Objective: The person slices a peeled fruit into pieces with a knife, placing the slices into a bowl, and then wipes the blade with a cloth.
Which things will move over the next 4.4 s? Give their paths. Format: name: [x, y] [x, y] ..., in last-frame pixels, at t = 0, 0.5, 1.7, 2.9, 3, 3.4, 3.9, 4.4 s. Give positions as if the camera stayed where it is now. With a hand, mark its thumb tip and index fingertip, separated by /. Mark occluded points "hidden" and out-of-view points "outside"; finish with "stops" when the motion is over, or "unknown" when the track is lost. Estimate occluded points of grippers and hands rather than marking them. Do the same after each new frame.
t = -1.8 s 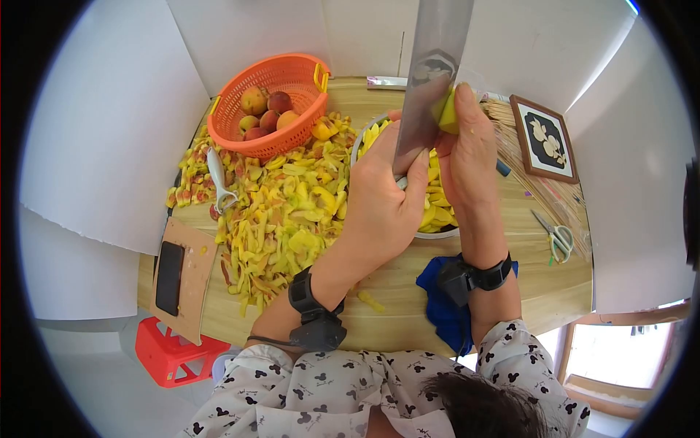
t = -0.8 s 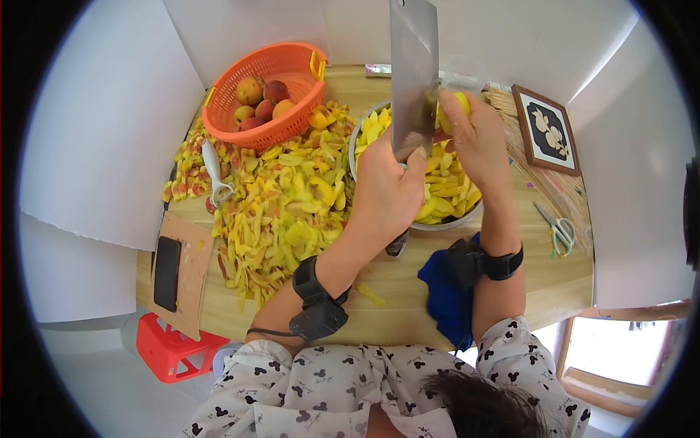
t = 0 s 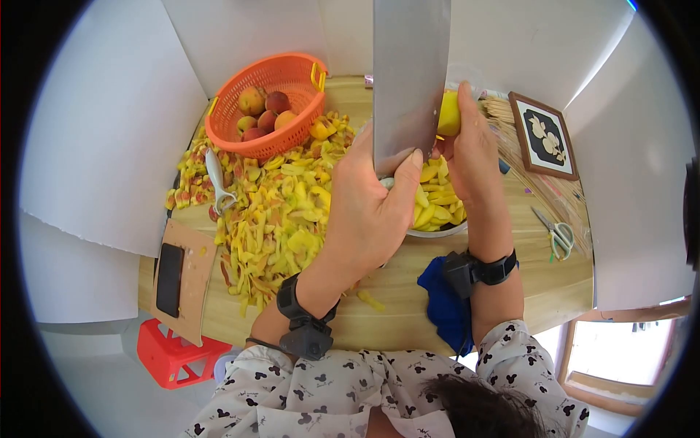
steel cleaver with black handle: [409, 93] [417, 93] [399, 94] [401, 108] [402, 111] [389, 100] [385, 115] [425, 97]
peeled yellow peach: [448, 114] [454, 112] [452, 117] [473, 118] [475, 115] [460, 106] [474, 109] [468, 120]
left hand: [422, 153]/[416, 161] [432, 159]/[425, 167] [430, 152]/[422, 162] [420, 158]/[415, 161] [418, 160]/[413, 162] [410, 149]/[404, 154] [408, 149]/[404, 160] [442, 168]/[432, 183]
right hand: [470, 82]/[429, 105] [480, 84]/[446, 103] [466, 87]/[438, 106] [476, 92]/[463, 114] [484, 92]/[465, 114] [476, 85]/[453, 104] [486, 82]/[450, 101] [490, 83]/[452, 99]

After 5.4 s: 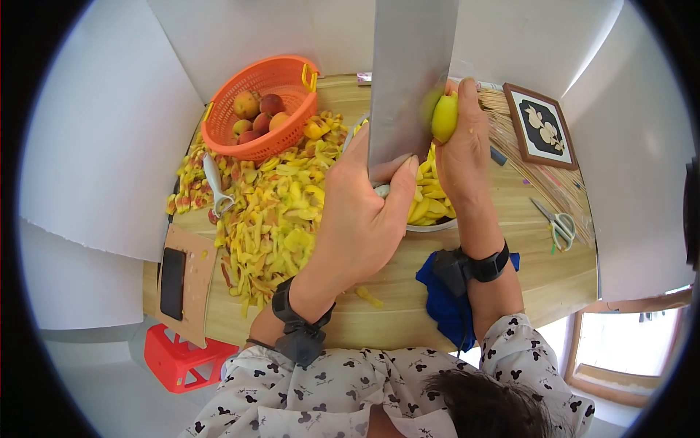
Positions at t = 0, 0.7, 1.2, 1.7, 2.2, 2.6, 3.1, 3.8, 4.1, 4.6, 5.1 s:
steel cleaver with black handle: [408, 93] [411, 93] [417, 93] [364, 84] [393, 105] [397, 112] [395, 107] [360, 101] [354, 100] [366, 86] [387, 90]
peeled yellow peach: [445, 116] [440, 112] [454, 110] [471, 104] [468, 103] [484, 103] [486, 103] [458, 104] [442, 99] [438, 103] [448, 110]
left hand: [408, 168]/[404, 142] [423, 153]/[420, 162] [417, 174]/[411, 143] [393, 132]/[388, 136] [378, 128]/[383, 126] [387, 132]/[409, 125] [385, 138]/[395, 138] [394, 149]/[385, 147] [386, 143]/[382, 149] [400, 155]/[401, 167] [408, 166]/[409, 181]
right hand: [469, 83]/[427, 92] [455, 82]/[440, 118] [441, 92]/[434, 114] [490, 79]/[449, 94] [483, 78]/[447, 97] [495, 78]/[467, 98] [496, 77]/[475, 98] [474, 78]/[445, 102] [460, 75]/[436, 103] [466, 73]/[423, 96] [475, 85]/[431, 93]

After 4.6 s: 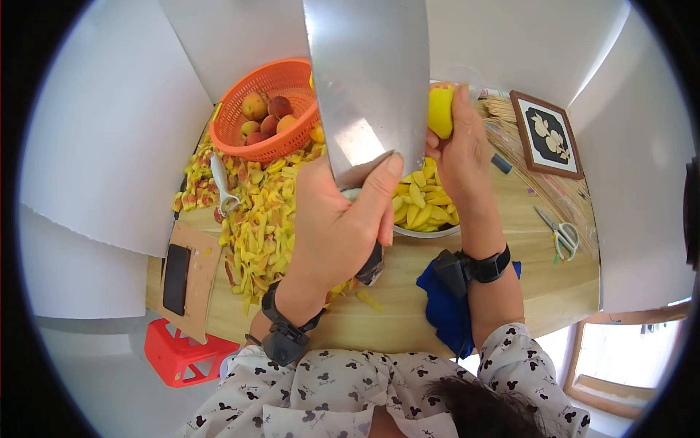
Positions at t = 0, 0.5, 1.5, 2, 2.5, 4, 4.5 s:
steel cleaver with black handle: [369, 93] [389, 97] [385, 100] [395, 101] [387, 101] [393, 105] [405, 114]
peeled yellow peach: [441, 111] [450, 117] [435, 119] [434, 118] [423, 117] [452, 119] [460, 130]
left hand: [400, 162]/[401, 173] [408, 173]/[409, 188] [420, 158]/[416, 169] [421, 158]/[418, 169] [413, 150]/[411, 159] [414, 178]/[414, 177] [414, 186]/[411, 194]
right hand: [469, 81]/[426, 103] [478, 93]/[434, 100] [457, 93]/[428, 116] [450, 99]/[436, 118] [436, 93]/[432, 119] [483, 84]/[435, 104] [479, 97]/[446, 116]

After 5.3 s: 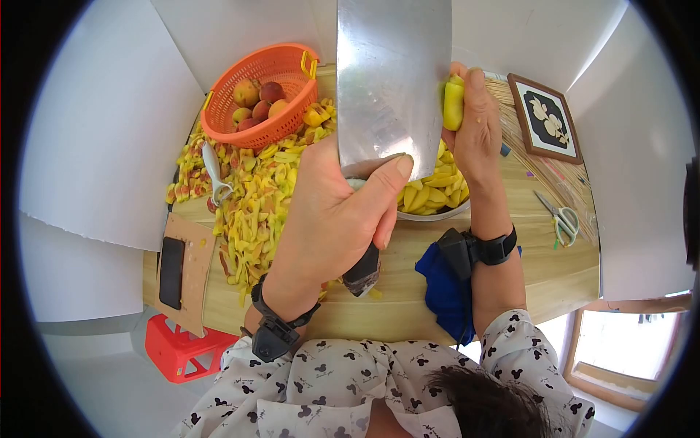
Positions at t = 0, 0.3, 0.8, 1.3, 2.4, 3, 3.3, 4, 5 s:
steel cleaver with black handle: [390, 90] [384, 89] [382, 84] [390, 84] [358, 71] [491, 89] [506, 112] [502, 109] [422, 47]
peeled yellow peach: [454, 102] [445, 102] [431, 97] [430, 94] [417, 93] [435, 77] [434, 80] [431, 82] [437, 100]
left hand: [411, 160]/[409, 163] [410, 156]/[409, 158] [416, 140]/[411, 146] [421, 136]/[418, 145] [396, 124]/[388, 129] [408, 157]/[426, 96] [411, 156]/[435, 104] [396, 152]/[426, 103] [394, 136]/[403, 79]
right hand: [478, 67]/[426, 75] [474, 67]/[417, 72] [459, 68]/[412, 88] [445, 70]/[434, 105] [431, 76]/[413, 95] [458, 68]/[442, 77] [447, 98]/[449, 79] [429, 98]/[436, 100] [441, 75]/[430, 89]

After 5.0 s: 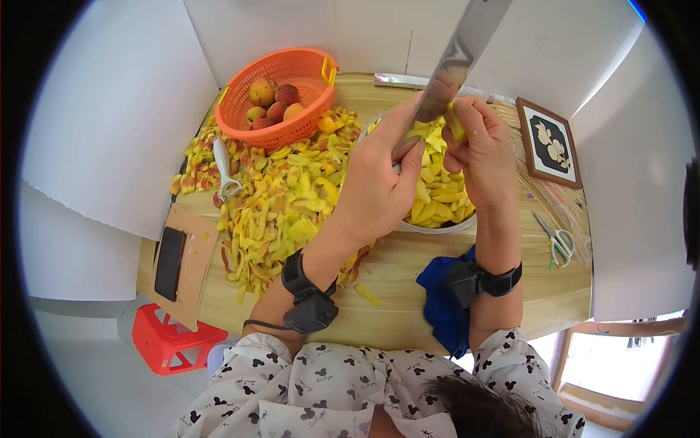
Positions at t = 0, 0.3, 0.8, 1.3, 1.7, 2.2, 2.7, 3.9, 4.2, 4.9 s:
steel cleaver with black handle: [448, 71] [438, 80] [403, 89] [388, 105] [297, 99] [260, 141] [236, 163] [257, 172] [275, 174] [270, 172]
peeled yellow peach: [455, 120] [458, 123] [493, 120] [462, 114] [433, 118] hidden hidden hidden hidden hidden
left hand: [414, 151]/[428, 99] [424, 144]/[421, 126] [415, 141]/[410, 144] [397, 140]/[393, 137] [300, 124]/[291, 124] [261, 180]/[262, 175] [244, 205]/[253, 199] [263, 217]/[269, 210] [281, 218]/[283, 210] [277, 222]/[281, 207]
right hand: [461, 98]/[450, 110] [461, 104]/[451, 117] [496, 102]/[485, 112] [468, 106]/[462, 106] [437, 110]/[436, 108] [318, 196]/[318, 169] [360, 99]/[359, 97] [441, 140]/[442, 132] [434, 168]/[418, 157] [433, 175]/[430, 166]

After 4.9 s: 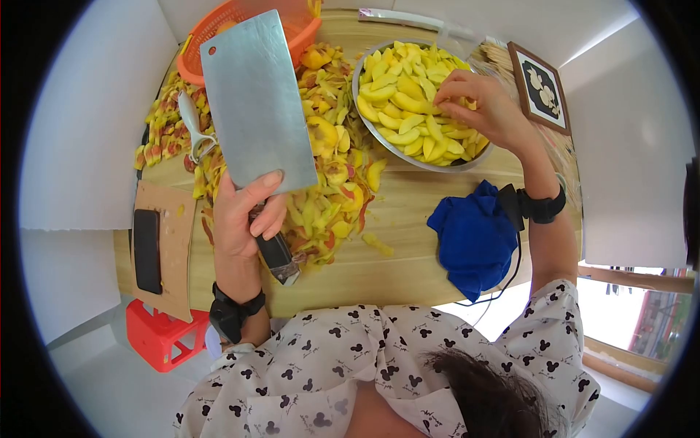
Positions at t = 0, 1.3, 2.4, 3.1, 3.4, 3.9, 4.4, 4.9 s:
steel cleaver with black handle: [258, 112] [221, 116] [229, 114] [246, 108] [258, 110] [261, 112] stops
left hand: [272, 174]/[274, 155] [241, 178]/[243, 164] [245, 178]/[248, 162] [260, 175]/[260, 164] [270, 179]/[271, 166] [274, 181]/[274, 163] [279, 180]/[277, 167] [281, 185]/[276, 167]
right hand: [447, 109]/[443, 100] [423, 70]/[436, 59] [435, 137]/[433, 115] [479, 134]/[479, 121] [467, 127]/[467, 116] [493, 102]/[491, 87] [477, 65]/[468, 57] [459, 48]/[448, 40]

